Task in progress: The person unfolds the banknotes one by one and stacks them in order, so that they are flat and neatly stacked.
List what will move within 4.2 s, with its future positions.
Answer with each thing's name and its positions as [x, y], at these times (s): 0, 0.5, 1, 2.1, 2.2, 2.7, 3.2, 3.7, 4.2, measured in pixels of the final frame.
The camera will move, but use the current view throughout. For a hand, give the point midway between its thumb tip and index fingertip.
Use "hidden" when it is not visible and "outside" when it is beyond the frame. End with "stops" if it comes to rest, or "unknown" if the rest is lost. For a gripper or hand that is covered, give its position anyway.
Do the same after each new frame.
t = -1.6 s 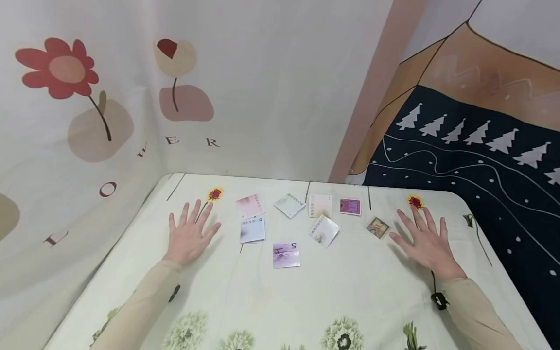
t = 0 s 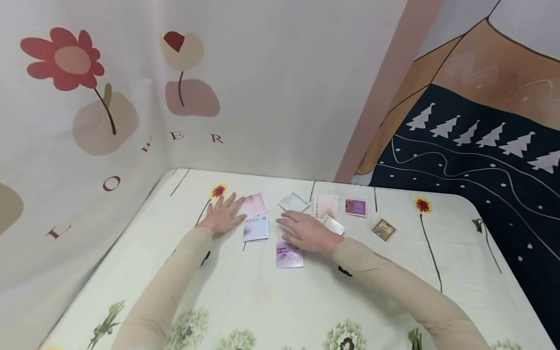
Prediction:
pink 100 banknote: [254, 204] [254, 205] [255, 206] [259, 192] [260, 190] [275, 206] [299, 228] [312, 235] [328, 243]
left hand: [236, 207] [237, 207] [241, 209] [238, 189] [239, 188] [255, 205] [279, 228] [293, 235] [310, 247]
right hand: [273, 228] [262, 206] [263, 205] [267, 194] [269, 190] [284, 203] [307, 220] [323, 229] [338, 236]

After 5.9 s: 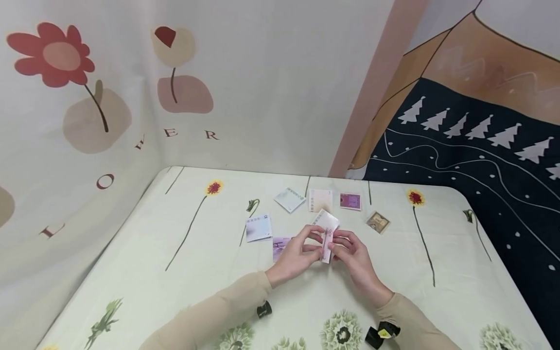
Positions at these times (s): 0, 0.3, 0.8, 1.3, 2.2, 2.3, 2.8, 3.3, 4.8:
pink 100 banknote: [327, 246] [330, 244] [335, 244] [336, 246] [335, 256] [336, 256] [339, 258] stops
left hand: [317, 242] [316, 238] [309, 241] [300, 245] [297, 255] [298, 256] [302, 259] stops
right hand: [324, 240] [333, 237] [344, 239] [356, 242] [355, 250] [355, 253] [357, 255] stops

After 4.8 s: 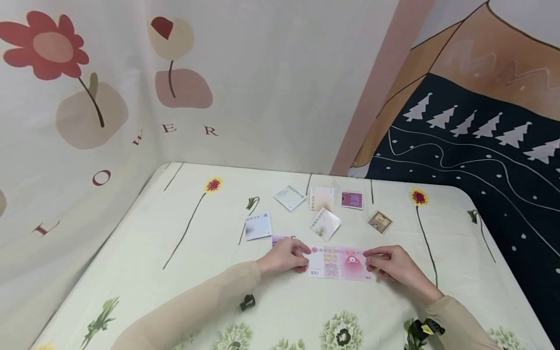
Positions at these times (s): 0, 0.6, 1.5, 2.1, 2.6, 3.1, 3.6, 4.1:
pink 100 banknote: [339, 263] [340, 264] [337, 275] stops
left hand: [302, 260] [295, 250] [268, 214] [265, 196] [270, 190] [273, 194] [273, 195] [278, 190]
right hand: [359, 258] [346, 251] [305, 232] [289, 212] [289, 203] [289, 205] [289, 206] [293, 198]

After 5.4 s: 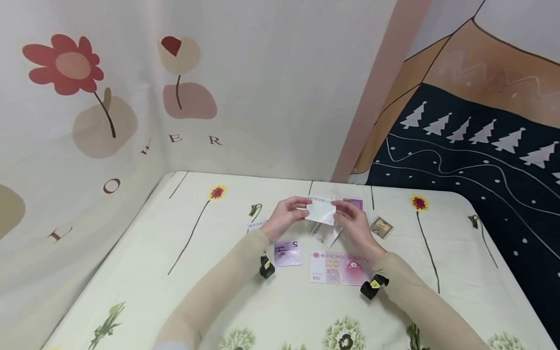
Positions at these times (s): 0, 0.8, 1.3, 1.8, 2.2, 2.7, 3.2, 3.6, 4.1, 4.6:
green 50 banknote: [320, 210] [318, 233] [319, 240] [320, 240] [320, 242] [323, 244] [328, 246] [331, 245] [337, 251] [341, 258]
left hand: [303, 208] [300, 235] [312, 240] [313, 240] [310, 236] [302, 236] [297, 236] [297, 241] [302, 250] [306, 255]
right hand: [327, 209] [323, 228] [316, 233] [317, 233] [319, 235] [328, 242] [342, 241] [351, 238] [356, 243] [359, 253]

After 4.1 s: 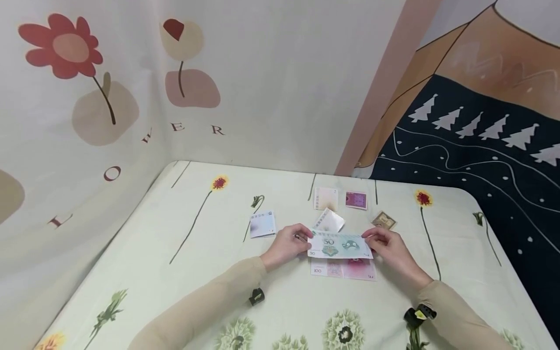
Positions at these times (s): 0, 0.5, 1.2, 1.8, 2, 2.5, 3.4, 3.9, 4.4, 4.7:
green 50 banknote: [339, 245] [343, 252] [344, 259] stops
left hand: [304, 243] [308, 249] [309, 253] [310, 254] [310, 253] [311, 254] [310, 255] [313, 255] [307, 232] [300, 225]
right hand: [359, 238] [362, 248] [362, 256] [362, 257] [360, 257] [358, 257] [360, 256] [361, 256] [364, 243] [362, 236]

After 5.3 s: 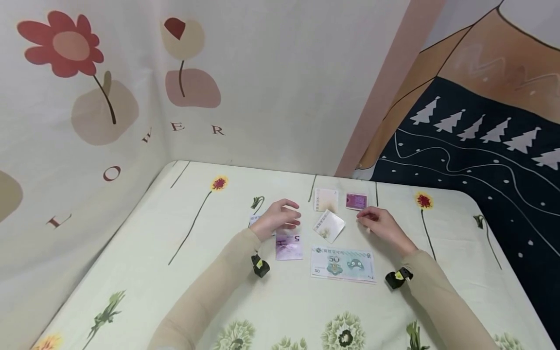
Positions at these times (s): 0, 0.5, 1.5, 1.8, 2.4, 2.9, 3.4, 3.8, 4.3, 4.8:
left hand: [292, 213] [295, 203] [308, 199] [311, 197] [314, 199] [308, 192] [305, 197] [310, 201] [324, 203] [319, 203]
right hand: [352, 217] [337, 200] [327, 201] [327, 202] [326, 202] [329, 190] [328, 197] [327, 204] [323, 207] [329, 201]

